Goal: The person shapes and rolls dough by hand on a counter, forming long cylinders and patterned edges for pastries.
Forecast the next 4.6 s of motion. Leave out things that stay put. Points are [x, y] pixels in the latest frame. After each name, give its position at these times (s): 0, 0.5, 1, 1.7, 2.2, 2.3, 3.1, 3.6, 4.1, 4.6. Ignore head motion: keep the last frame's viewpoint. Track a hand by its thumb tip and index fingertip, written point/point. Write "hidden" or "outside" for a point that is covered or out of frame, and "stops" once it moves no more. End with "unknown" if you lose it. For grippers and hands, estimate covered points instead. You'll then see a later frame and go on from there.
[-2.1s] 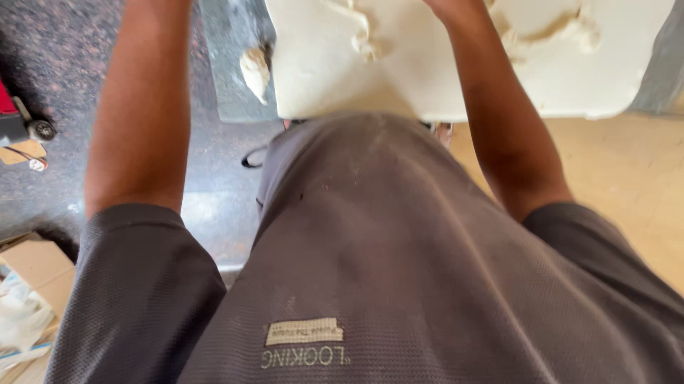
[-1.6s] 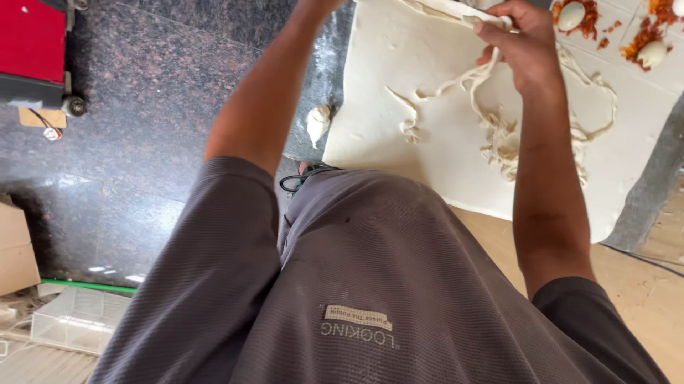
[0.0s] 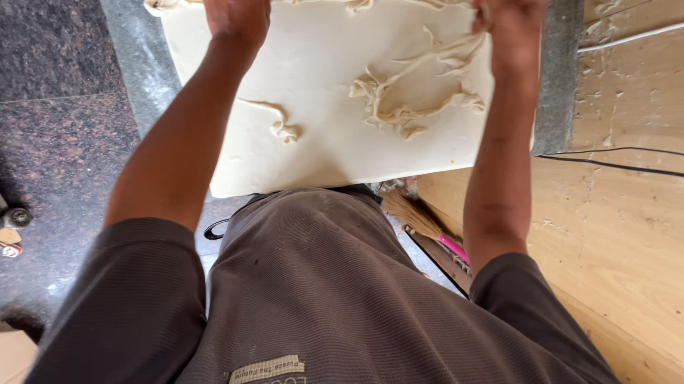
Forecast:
knotted dough strip: [454, 51] [538, 11] outside outside outside outside outside hidden hidden hidden
wide dough strip: hidden [491, 71] [491, 71] [491, 71] [491, 71] [491, 71] [504, 43] outside outside outside
long thin dough strip: hidden hidden hidden hidden hidden hidden hidden [425, 60] [425, 60] [429, 38]

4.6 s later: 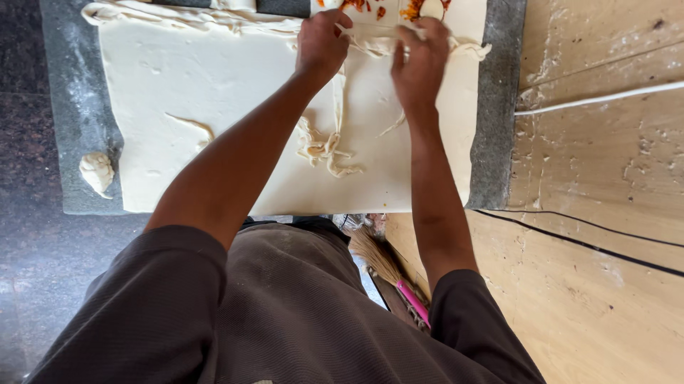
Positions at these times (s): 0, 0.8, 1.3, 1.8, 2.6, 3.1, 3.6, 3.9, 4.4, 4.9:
long thin dough strip: [339, 98] [280, 76] [141, 127] [55, 85] [156, 27] [169, 39] hidden hidden hidden hidden
short twisted dough strip: hidden [306, 119] [306, 119] [306, 119] [306, 119] [306, 119] [295, 126] [271, 121] [205, 112] [234, 128]
left hand: [345, 36]/[346, 22] [265, 101]/[277, 93] [160, 115]/[169, 94] outside [129, 57]/[104, 20] [157, 92]/[152, 68] [181, 164]/[181, 153] [160, 166]/[167, 150] [126, 151]/[143, 146] [142, 162]/[148, 140]
right hand: [393, 44]/[393, 31] [353, 42]/[348, 32] [325, 48]/outside [209, 116]/[211, 108] [225, 45]/[217, 35] [237, 68]/[225, 58] [264, 142]/[269, 135] [228, 145]/[234, 138] [146, 139]/[146, 132] [194, 143]/[189, 138]

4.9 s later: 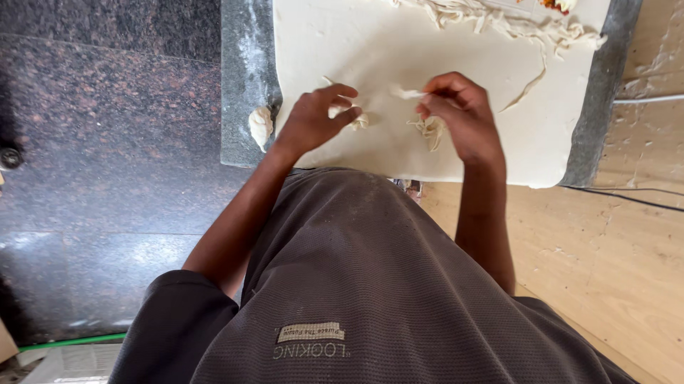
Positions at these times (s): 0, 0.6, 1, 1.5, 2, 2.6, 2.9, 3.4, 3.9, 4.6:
short twisted dough strip: [408, 94] [388, 94] [378, 95] [381, 103] [383, 102] [482, 84] [548, 21] [550, 18] hidden hidden
tangled clump of dough strips: [430, 130] [430, 130] [430, 130] [430, 130] [430, 130] [430, 130] [430, 130] [430, 130] [430, 130] [549, 93]
left hand: [360, 112]/[356, 93] [381, 99]/[378, 74] [379, 109]/[381, 81] [375, 107]/[370, 102] [381, 104]/[377, 97] [471, 85]/[454, 90] [525, 17]/[506, 24] [507, 12]/outside [506, 30]/[508, 18] [561, 85]/[557, 80]
right hand: [429, 96]/[428, 91] [408, 123]/[408, 120] [387, 101]/[383, 90] [400, 97]/[394, 90] [392, 111]/[390, 91] [499, 99]/[501, 86] [558, 56]/[574, 24] [599, 29]/[609, 16] [503, 94]/[519, 78] [562, 93]/[576, 77]

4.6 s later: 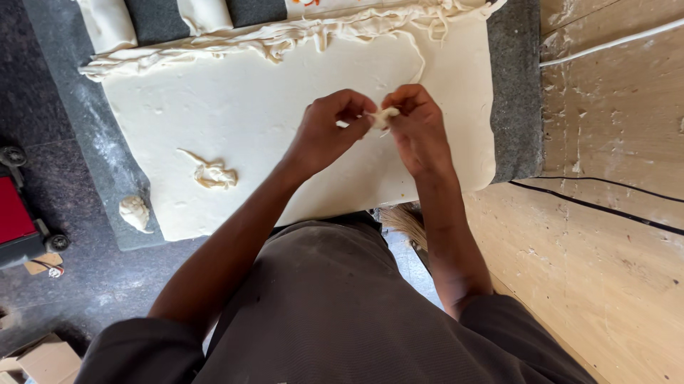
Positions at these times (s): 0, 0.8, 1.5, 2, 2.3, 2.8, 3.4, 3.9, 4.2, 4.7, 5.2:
lump of dough: [135, 212] [135, 212] [135, 212] [135, 212] [135, 212] [135, 212] [119, 222] [113, 227] [123, 224] [125, 225] [119, 230]
tangled clump of dough strips: [383, 117] [449, 2] outside [449, 3] outside [369, 55] stops
left hand: [367, 120]/[367, 112] [417, 13]/outside [442, 9]/[427, 3] [420, 19]/[425, 9] [393, 49]/[396, 39] [116, 199]/[84, 185] [111, 240]/[94, 230] [59, 262]/[74, 234] [58, 252]/[75, 230] [53, 254]/[77, 237] [54, 261]/[72, 236]
right hand: [384, 121]/[390, 101] outside unknown

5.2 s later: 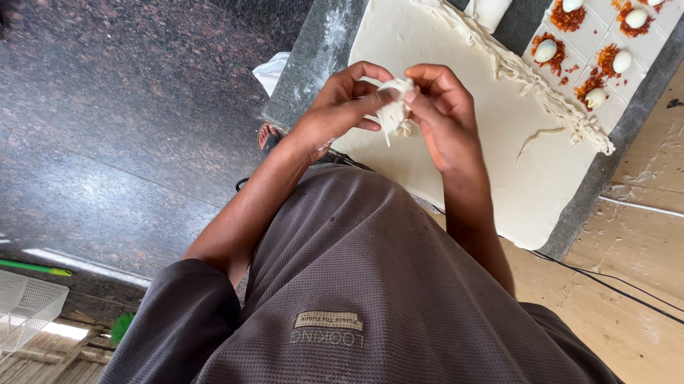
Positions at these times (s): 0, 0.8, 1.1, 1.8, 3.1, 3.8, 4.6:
lump of dough: [394, 105] [380, 100] [333, 68] [380, 100] [382, 63] [314, 88] [390, 94]
small piece of dough: hidden hidden hidden hidden [446, 87] [432, 6] hidden
left hand: [391, 93]/[392, 82] [371, 81]/[366, 76] [335, 53]/[333, 52] [386, 87]/[390, 88] [373, 42]/[379, 42] [322, 87]/[317, 65] [407, 93]/[403, 83]
right hand: [410, 97]/[410, 74] [414, 100]/[411, 80] [413, 104]/[420, 87] [400, 112]/[397, 95] [450, 102]/[449, 75] [415, 20]/[429, 4] [414, 103]/[417, 85]

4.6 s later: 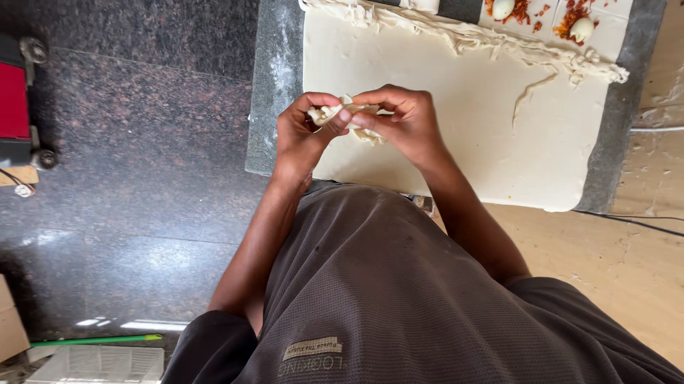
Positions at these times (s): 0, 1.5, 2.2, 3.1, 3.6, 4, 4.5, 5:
lump of dough: [342, 114] [372, 102] [301, 53] [287, 94] [332, 60] [382, 30] [397, 28] [357, 30]
left hand: [347, 113]/[341, 104] [396, 103]/[365, 58] outside [189, 49]/outside [264, 46]/outside [342, 44]/outside [386, 65]/[372, 15] [332, 44]/outside
right hand: [358, 118]/[355, 102] [430, 16]/outside [367, 23]/outside outside [342, 7]/outside outside outside [383, 1]/outside

